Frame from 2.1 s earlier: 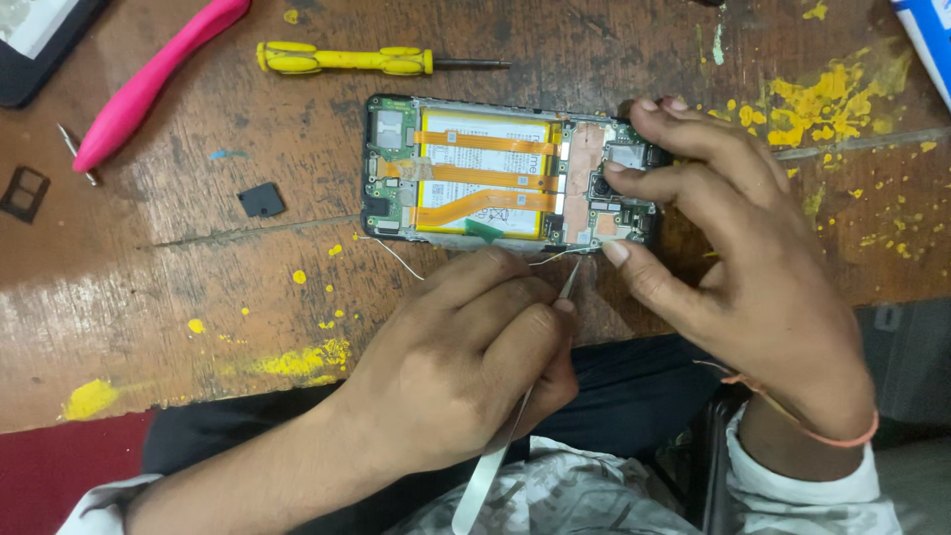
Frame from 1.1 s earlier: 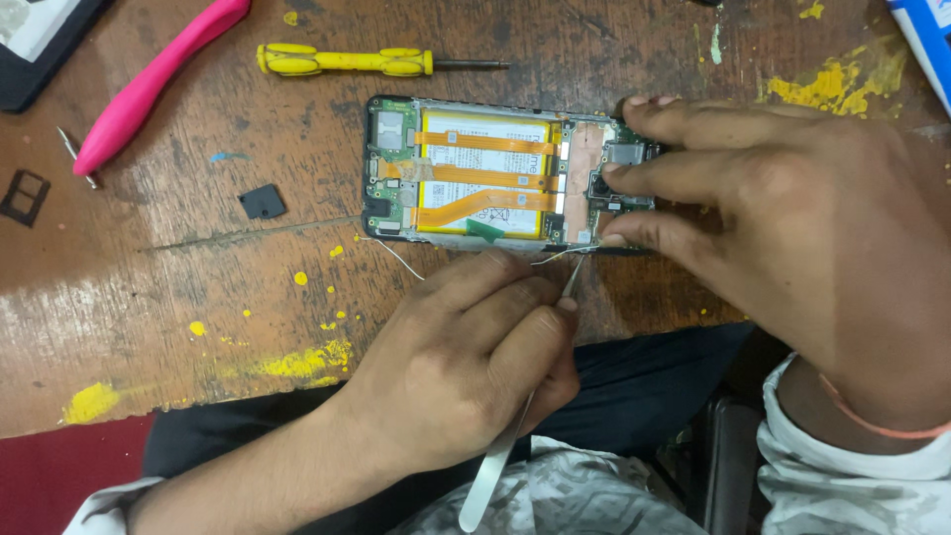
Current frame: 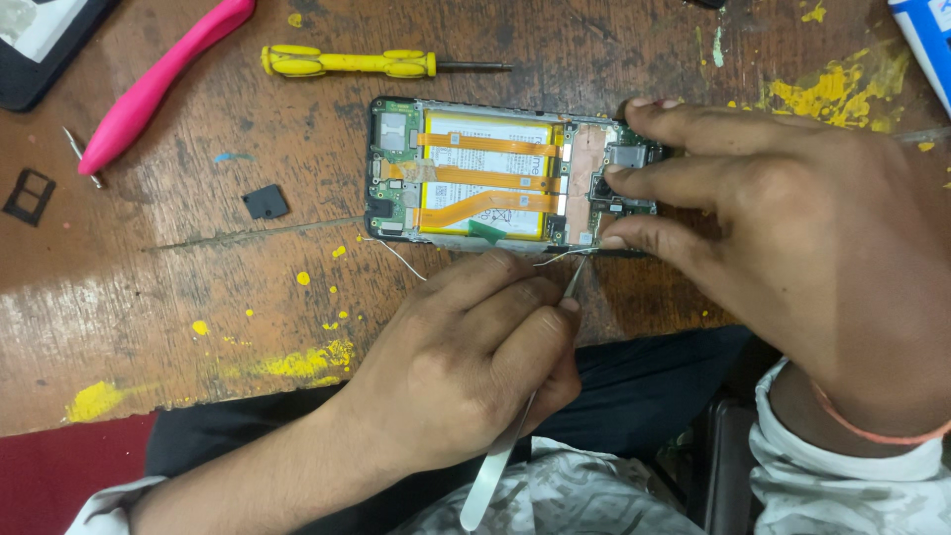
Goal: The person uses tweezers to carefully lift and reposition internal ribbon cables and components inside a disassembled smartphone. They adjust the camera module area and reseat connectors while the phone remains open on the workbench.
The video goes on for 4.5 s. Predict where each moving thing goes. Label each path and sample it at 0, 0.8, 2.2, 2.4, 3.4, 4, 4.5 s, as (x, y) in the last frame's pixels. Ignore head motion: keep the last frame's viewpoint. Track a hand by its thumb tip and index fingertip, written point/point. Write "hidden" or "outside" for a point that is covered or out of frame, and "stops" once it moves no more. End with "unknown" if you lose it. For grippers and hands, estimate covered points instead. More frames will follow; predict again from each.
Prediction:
metal tweezers: (529, 395) (531, 395) (430, 432) (305, 424) (424, 322) (414, 295) (394, 282)
opened smartphone with exposed battery and orange ribbon cables: (517, 175) (517, 175) (528, 180) (522, 182) (514, 192) (525, 195) (523, 194)
left hand: (564, 343)/(563, 318) (556, 354)/(556, 322) (454, 345)/(442, 361) (397, 361)/(344, 319) (414, 346)/(441, 282) (418, 300)/(431, 261) (415, 301)/(424, 254)
right hand: (622, 229)/(632, 177) (624, 230)/(636, 177) (623, 258)/(642, 184) (572, 298)/(584, 216) (544, 237)/(538, 200) (584, 255)/(559, 231) (588, 259)/(553, 234)

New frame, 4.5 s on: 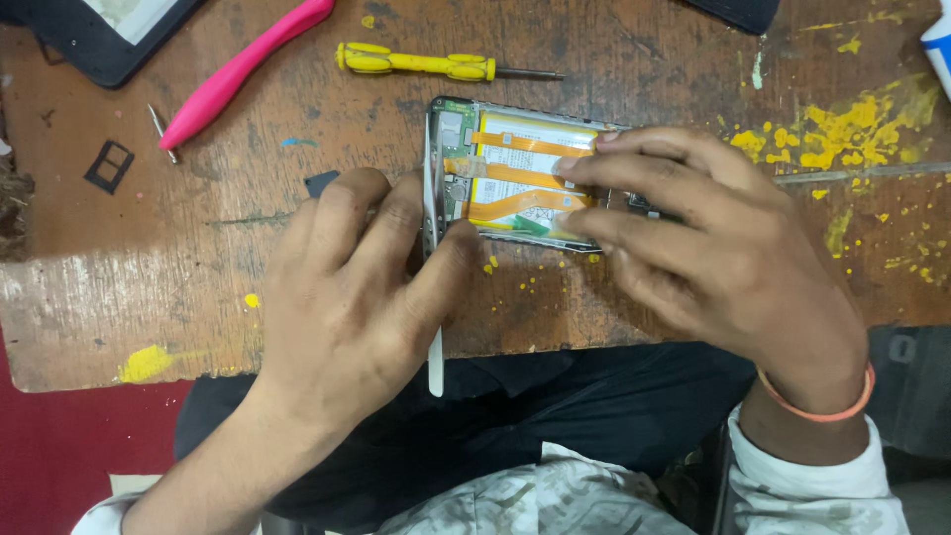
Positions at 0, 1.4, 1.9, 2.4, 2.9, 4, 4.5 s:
metal tweezers: (432, 253) (431, 249) (433, 248) (476, 277) (545, 316) (523, 284) (516, 275)
left hand: (449, 273)/(463, 228) (462, 266)/(464, 226) (457, 265)/(472, 216) (493, 277)/(514, 243) (537, 315)/(572, 255) (523, 305)/(562, 248) (527, 301)/(557, 240)
right hand: (607, 250)/(578, 223) (602, 264)/(582, 218) (596, 256)/(580, 210) (601, 246)/(585, 184) (606, 237)/(571, 173) (666, 265)/(676, 232) (638, 300)/(636, 269)

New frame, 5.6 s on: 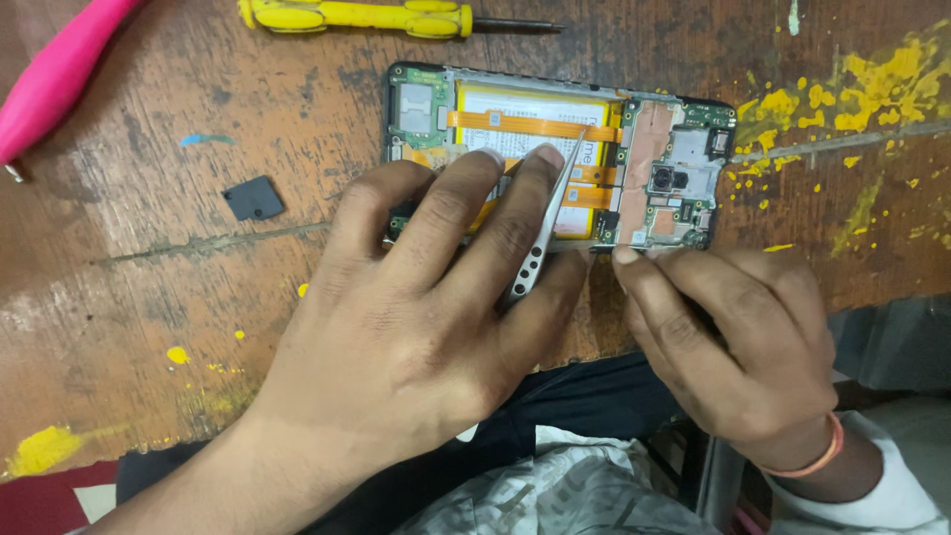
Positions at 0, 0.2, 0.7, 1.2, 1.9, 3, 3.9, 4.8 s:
metal tweezers: (523, 282) (527, 283) (527, 287) (523, 292) (518, 306) (485, 306) (455, 280) (445, 301)
opened smartphone with exposed battery and orange ribbon cables: (557, 163) (561, 162) (563, 165) (563, 172) (579, 188) (634, 188) (643, 201) (649, 236)
left hand: (542, 306)/(568, 241) (532, 312)/(564, 237) (535, 316)/(568, 243) (539, 317)/(568, 251) (527, 332)/(586, 265) (491, 325)/(541, 261) (465, 296)/(520, 208) (483, 287)/(520, 225)
right hand: (638, 287)/(634, 258) (638, 287)/(633, 258) (634, 281)/(637, 255) (644, 284)/(675, 254) (604, 286)/(628, 175) (623, 261)/(632, 150) (568, 258)/(626, 127) (572, 309)/(624, 166)

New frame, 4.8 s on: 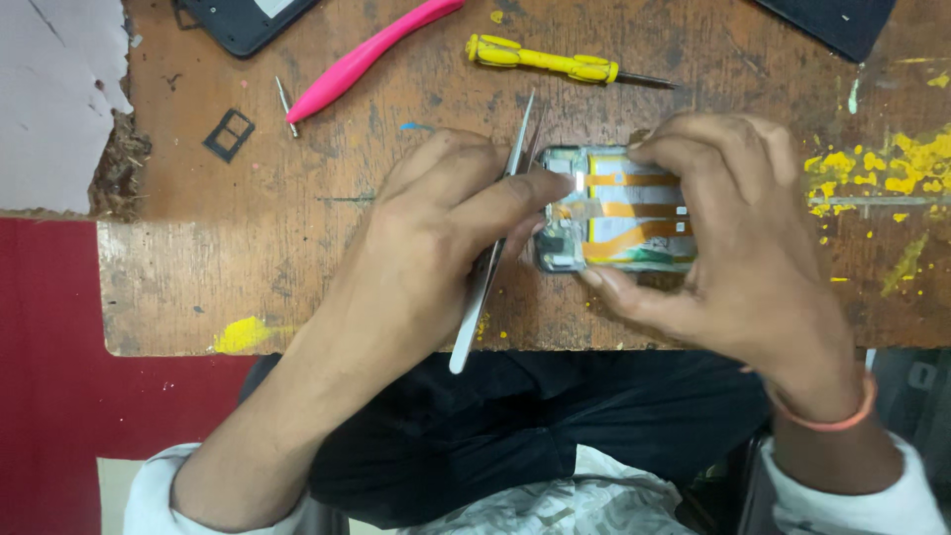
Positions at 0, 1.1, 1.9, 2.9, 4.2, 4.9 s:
metal tweezers: (498, 230) (534, 237) (524, 231) (513, 234) (531, 233) (526, 238)
left hand: (527, 229)/(562, 177) (544, 252)/(575, 215) (548, 235)/(573, 196) (530, 247)/(560, 206) (542, 249)/(574, 210) (545, 260)/(567, 215)
right hand: (596, 279)/(649, 157) (615, 294)/(640, 174) (613, 295)/(642, 180) (609, 296)/(638, 178) (610, 305)/(622, 240) (615, 304)/(605, 252)

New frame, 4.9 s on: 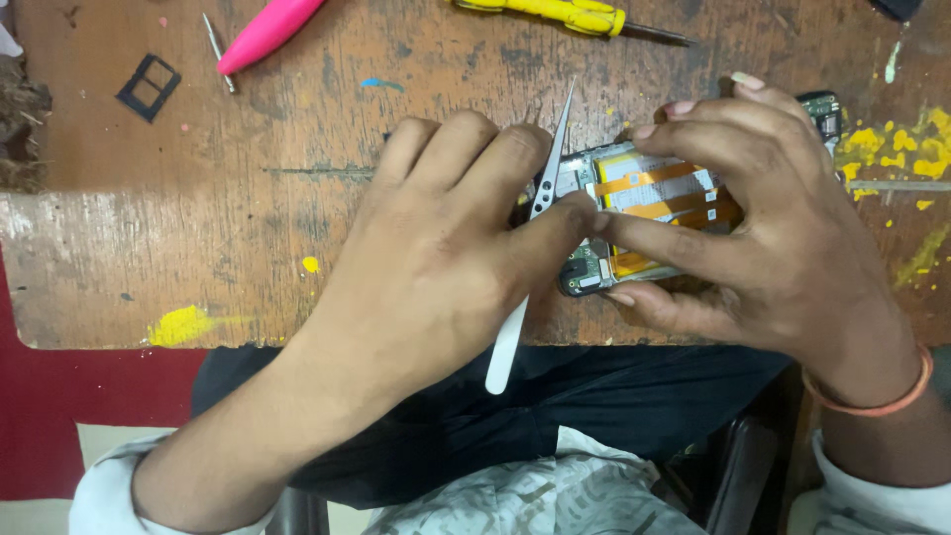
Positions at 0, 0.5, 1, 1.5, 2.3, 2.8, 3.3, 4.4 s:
metal tweezers: (533, 233) (478, 373) (493, 366) (488, 368) (496, 369) (486, 370) (488, 365) (506, 375)
left hand: (556, 260)/(583, 207) (544, 307)/(551, 275) (548, 307)/(541, 281) (548, 309)/(530, 300) (556, 333)/(533, 307) (548, 326)/(528, 293) (552, 306)/(543, 277) (558, 343)/(540, 305)

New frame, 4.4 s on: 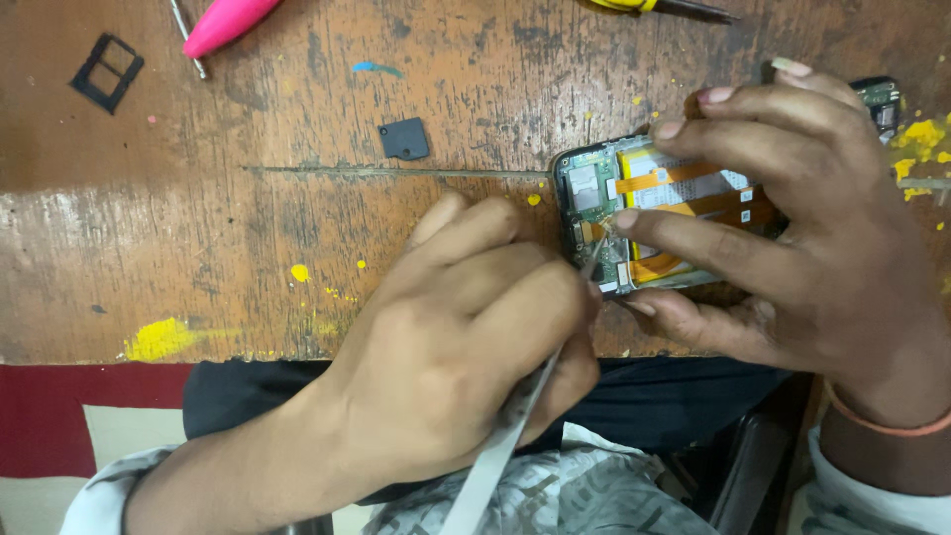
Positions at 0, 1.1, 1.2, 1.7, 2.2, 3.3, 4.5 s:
left hand: (584, 357)/(568, 321) (580, 327)/(576, 304) (582, 323)/(578, 306) (577, 318)/(577, 302) (584, 321)/(581, 297) (585, 323)/(584, 295) (588, 344)/(570, 328)

